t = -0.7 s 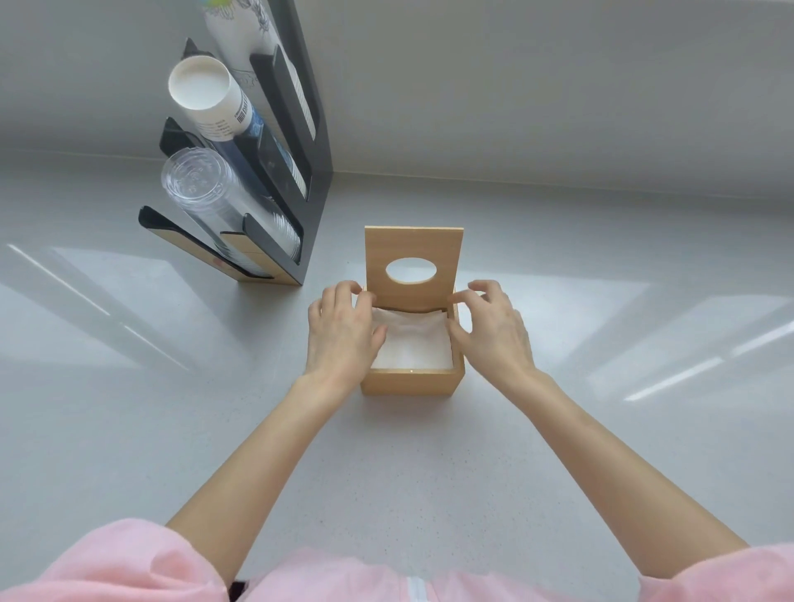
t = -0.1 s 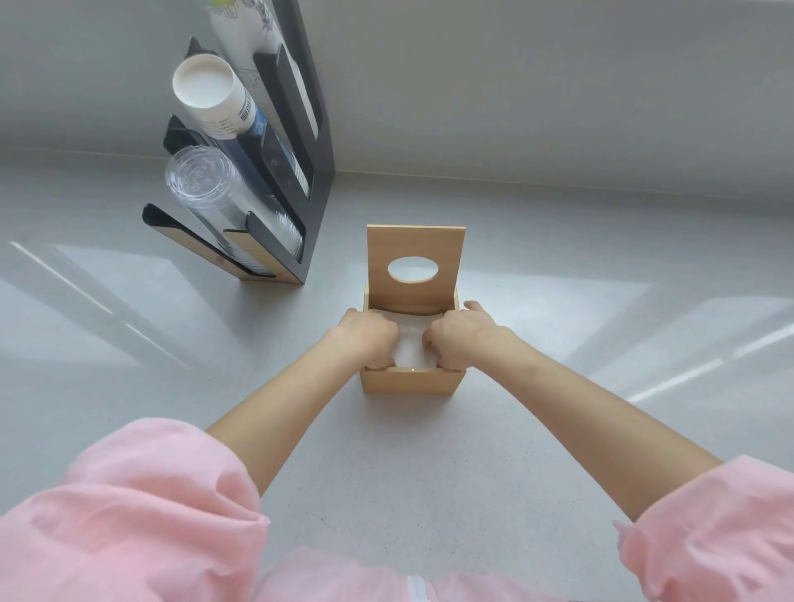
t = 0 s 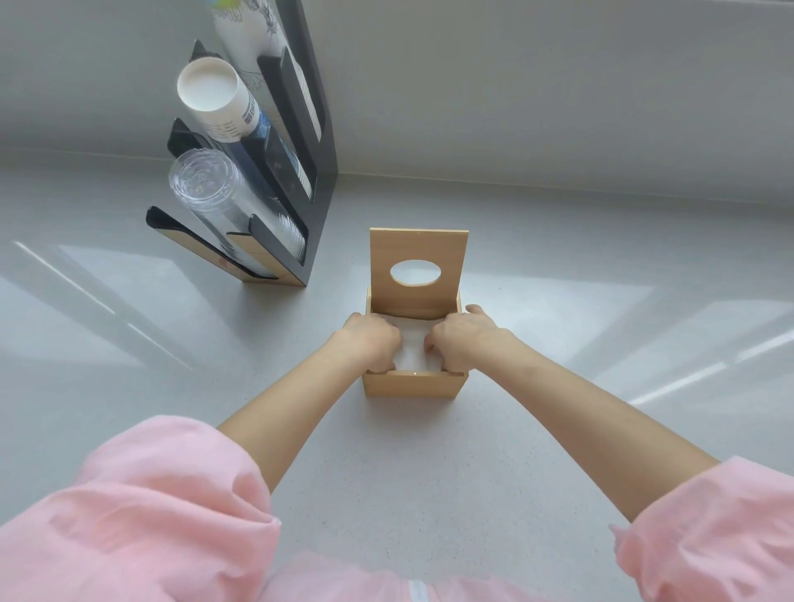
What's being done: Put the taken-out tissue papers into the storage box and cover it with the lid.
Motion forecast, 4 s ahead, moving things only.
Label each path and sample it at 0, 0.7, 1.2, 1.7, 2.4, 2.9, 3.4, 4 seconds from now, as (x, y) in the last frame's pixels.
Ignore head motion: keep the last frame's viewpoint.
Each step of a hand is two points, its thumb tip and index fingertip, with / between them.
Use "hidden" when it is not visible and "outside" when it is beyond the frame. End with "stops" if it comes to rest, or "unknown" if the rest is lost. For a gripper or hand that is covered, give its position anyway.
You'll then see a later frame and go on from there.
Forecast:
wooden lid with oval hole: (417, 272) (417, 272) (417, 272) (416, 267) (413, 291) (412, 305) stops
left hand: (390, 356)/(383, 346) (396, 285)/(402, 257) (392, 240)/(389, 206) (389, 239)/(382, 237) (376, 309)/(391, 290) (374, 339)/(388, 318) (373, 343)/(389, 321) (377, 347)/(389, 324)
right hand: (453, 346)/(434, 345) (460, 288)/(441, 275) (445, 251)/(442, 214) (453, 241)/(440, 231) (449, 310)/(437, 293) (447, 345)/(436, 324) (449, 347)/(439, 326) (445, 352)/(438, 330)

